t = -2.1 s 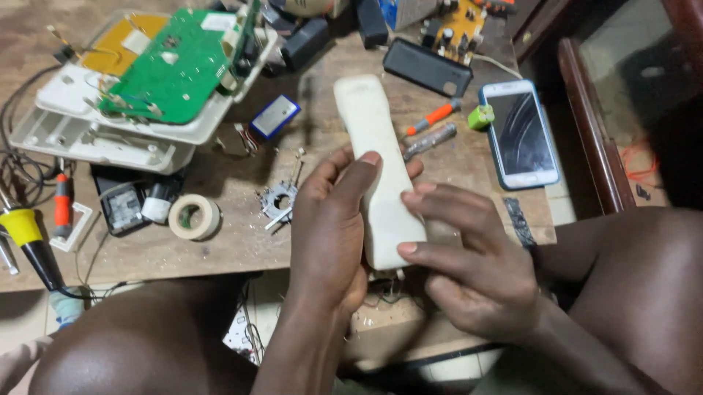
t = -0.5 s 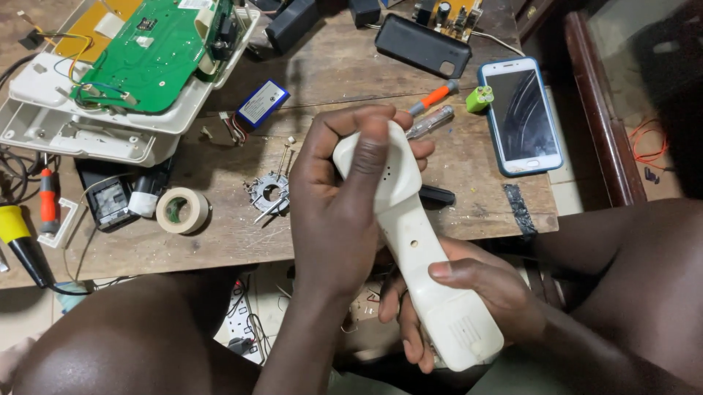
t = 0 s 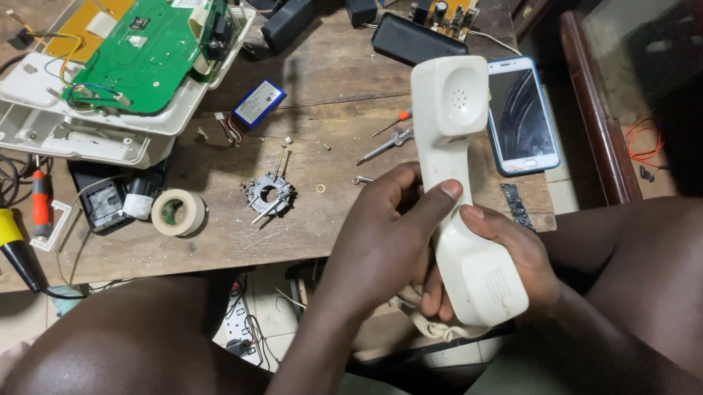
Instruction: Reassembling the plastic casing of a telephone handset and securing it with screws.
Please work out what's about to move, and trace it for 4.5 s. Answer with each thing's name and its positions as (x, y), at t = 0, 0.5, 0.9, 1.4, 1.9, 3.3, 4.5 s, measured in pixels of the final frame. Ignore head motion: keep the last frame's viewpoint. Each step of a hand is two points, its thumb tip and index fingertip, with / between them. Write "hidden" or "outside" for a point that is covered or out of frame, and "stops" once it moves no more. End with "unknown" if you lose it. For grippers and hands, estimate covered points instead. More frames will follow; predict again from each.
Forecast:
white telephone handset: (453, 192) (213, 130) (103, 135) (120, 129) (279, 162) (334, 156) (361, 176)
black-handled screwdriver: (371, 181) (418, 193) (409, 193) (411, 191) (431, 171) (473, 167) (482, 187)
left hand: (453, 180)/(455, 184) (185, 115)/(214, 95) (96, 156)/(103, 96) (130, 140)/(144, 123) (317, 163)/(273, 141) (394, 162)/(359, 140) (417, 163)/(387, 151)
right hand: (466, 208)/(420, 275) (458, 186)/(448, 193) (428, 198)/(434, 185) (420, 202)/(425, 183) (448, 183)/(445, 163) (508, 159)/(497, 154) (462, 189)/(482, 175)

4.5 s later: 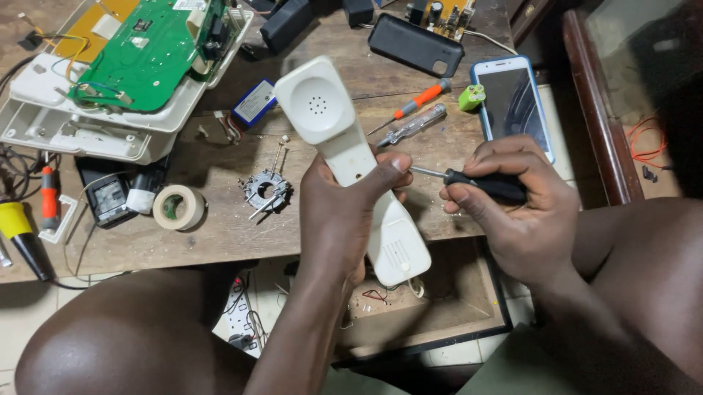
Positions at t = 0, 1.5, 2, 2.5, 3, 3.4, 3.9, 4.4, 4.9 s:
white telephone handset: (355, 171) (362, 169) (395, 184) (418, 196) (412, 194) (405, 192) (412, 184) (417, 175) (420, 178)
black-handled screwdriver: (472, 182) (477, 165) (519, 175) (496, 174) (475, 159) (482, 156) (480, 183) (476, 208) (516, 174)
left hand: (409, 158)/(381, 147) (376, 124)/(380, 124) (400, 144)/(413, 143) (425, 164)/(432, 152) (415, 163)/(429, 161) (416, 161)/(426, 153) (412, 177)/(428, 160) (415, 180)/(436, 150) (407, 178)/(428, 145)
right hand: (455, 185)/(474, 171) (473, 165)/(496, 164) (455, 182)/(496, 183) (445, 178)/(480, 196) (432, 179)/(459, 188) (435, 179)/(468, 183) (435, 182)/(442, 182) (429, 188)/(453, 203) (443, 184)/(491, 199)

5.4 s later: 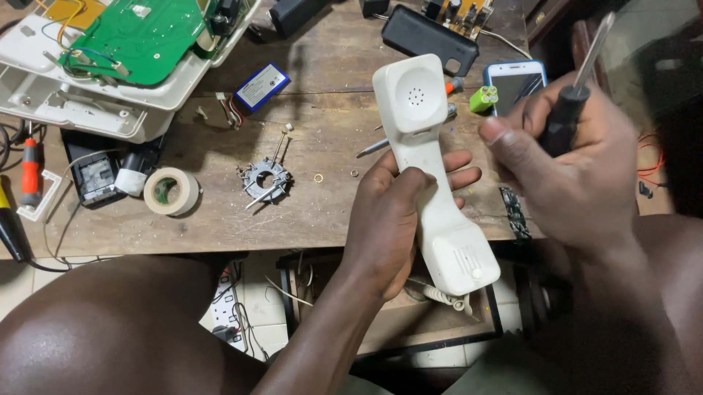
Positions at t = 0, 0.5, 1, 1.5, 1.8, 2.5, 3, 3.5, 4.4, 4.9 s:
white telephone handset: (428, 176) (392, 156) (402, 157) (410, 160) (413, 160) (413, 164) (408, 167) (405, 174) (375, 160) (380, 139)
black-handled screwdriver: (566, 110) (574, 122) (514, 141) (499, 149) (511, 163) (501, 160) (496, 172) (487, 176) (450, 175) (445, 191)
small metal screw: (420, 174) (412, 168) (403, 162) (409, 166) (415, 167) (413, 172) (407, 174) (403, 180) (372, 169) hidden
left hand: (434, 175)/(445, 142) (392, 160)/(404, 128) (393, 166)/(413, 123) (402, 171)/(425, 131) (404, 173)/(429, 125) (400, 171)/(427, 123) (399, 166)/(423, 133) (393, 153)/(425, 141) (362, 137)/(393, 130) (362, 117)/(384, 66)
right hand: (488, 124)/(534, 136) (521, 131)/(542, 94) (482, 146)/(528, 103) (469, 159)/(505, 113) (461, 169)/(512, 126) (466, 169)/(503, 121) (467, 171)/(495, 139) (446, 179)/(482, 154) (437, 192)/(459, 160) (428, 202)/(442, 173)

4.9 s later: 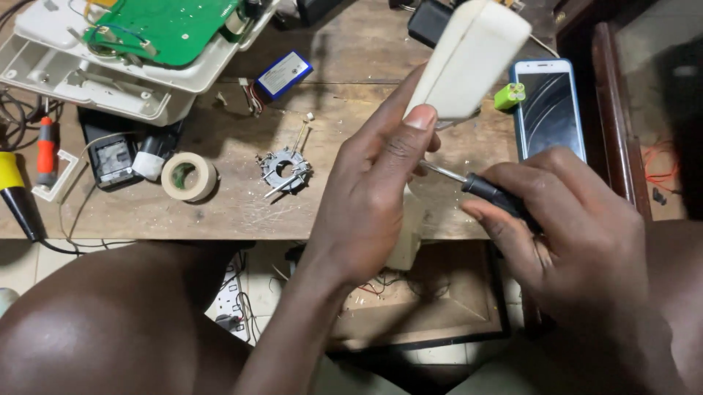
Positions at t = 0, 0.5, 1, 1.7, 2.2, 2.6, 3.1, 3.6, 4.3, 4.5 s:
white telephone handset: (428, 137) (472, 149) (478, 173) (420, 157) (454, 165) (435, 166) (434, 158) (448, 168) stops
black-handled screwdriver: (489, 193) (479, 226) (479, 242) (473, 212) (472, 221) (489, 228) (488, 225) (465, 231) (455, 224) (462, 227)
left hand: (420, 113)/(434, 61) (473, 133)/(491, 83) (508, 154)/(494, 149) (437, 148)/(440, 131) (454, 177)/(450, 127) (456, 163)/(453, 122) (453, 163)/(453, 131) (501, 178)/(467, 133) (498, 140)/(476, 146) (467, 108)/(489, 121)
right hand: (471, 204)/(486, 175) (486, 196)/(456, 220) (464, 208)/(462, 222) (464, 223)/(474, 192) (473, 210)/(476, 232) (461, 222)/(460, 212) (462, 233)/(475, 193) (473, 211)/(482, 234) (451, 222)/(455, 221) (447, 227)/(446, 206)

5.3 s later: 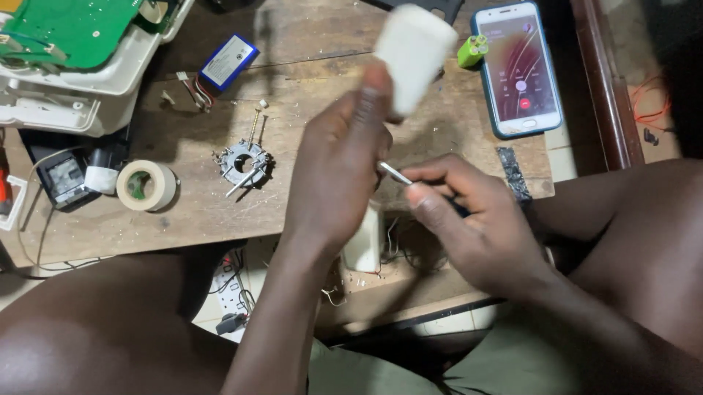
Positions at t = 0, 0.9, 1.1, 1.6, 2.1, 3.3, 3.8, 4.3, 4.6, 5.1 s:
white telephone handset: (379, 132) (393, 103) (372, 121) (377, 119) (371, 127) (372, 125) (368, 127) (321, 119) (316, 119) (321, 123)
black-handled screwdriver: (434, 195) (474, 170) (456, 175) (457, 172) (453, 178) (454, 175) (451, 176) (404, 165) (398, 160) (432, 150)
left hand: (379, 81)/(407, 131) (263, 64)/(274, 61) (317, 125)/(317, 122) (313, 150)/(329, 155) (271, 151)/(293, 126) (309, 151)/(319, 149) (316, 152)/(323, 144) (251, 115)/(272, 97) (268, 114)/(283, 96) (362, 122)/(360, 106)
right hand: (413, 196)/(406, 185) (429, 182)/(458, 173) (414, 187)/(440, 183) (412, 184)/(439, 182) (411, 188)/(437, 183) (412, 186)/(437, 183) (412, 184)/(434, 183) (365, 170)/(382, 164) (353, 165)/(364, 158) (404, 155)/(407, 120)

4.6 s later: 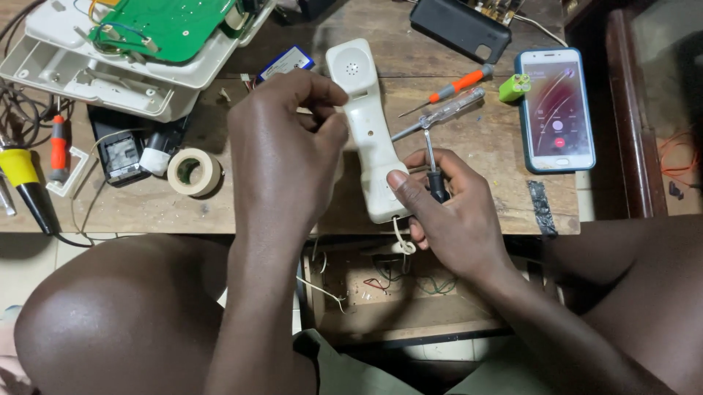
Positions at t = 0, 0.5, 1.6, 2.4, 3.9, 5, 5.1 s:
black-handled screwdriver: (436, 179) (470, 174) (464, 175) stops
small brass washer: hidden hidden (475, 161) hidden hidden (480, 151) (485, 151)
left hand: (328, 122)/(345, 107) (412, 140)/(412, 125) (470, 158)/(467, 146) (412, 133)/(385, 143) (429, 161)/(446, 146) (468, 155)/(470, 148) (463, 149)/(466, 143)
right hand: (393, 178)/(402, 173) (443, 175)/(448, 142) (474, 167)/(482, 155) (478, 154)/(471, 148) (471, 153)/(471, 139) (485, 161)/(491, 151) (487, 157)/(491, 150)

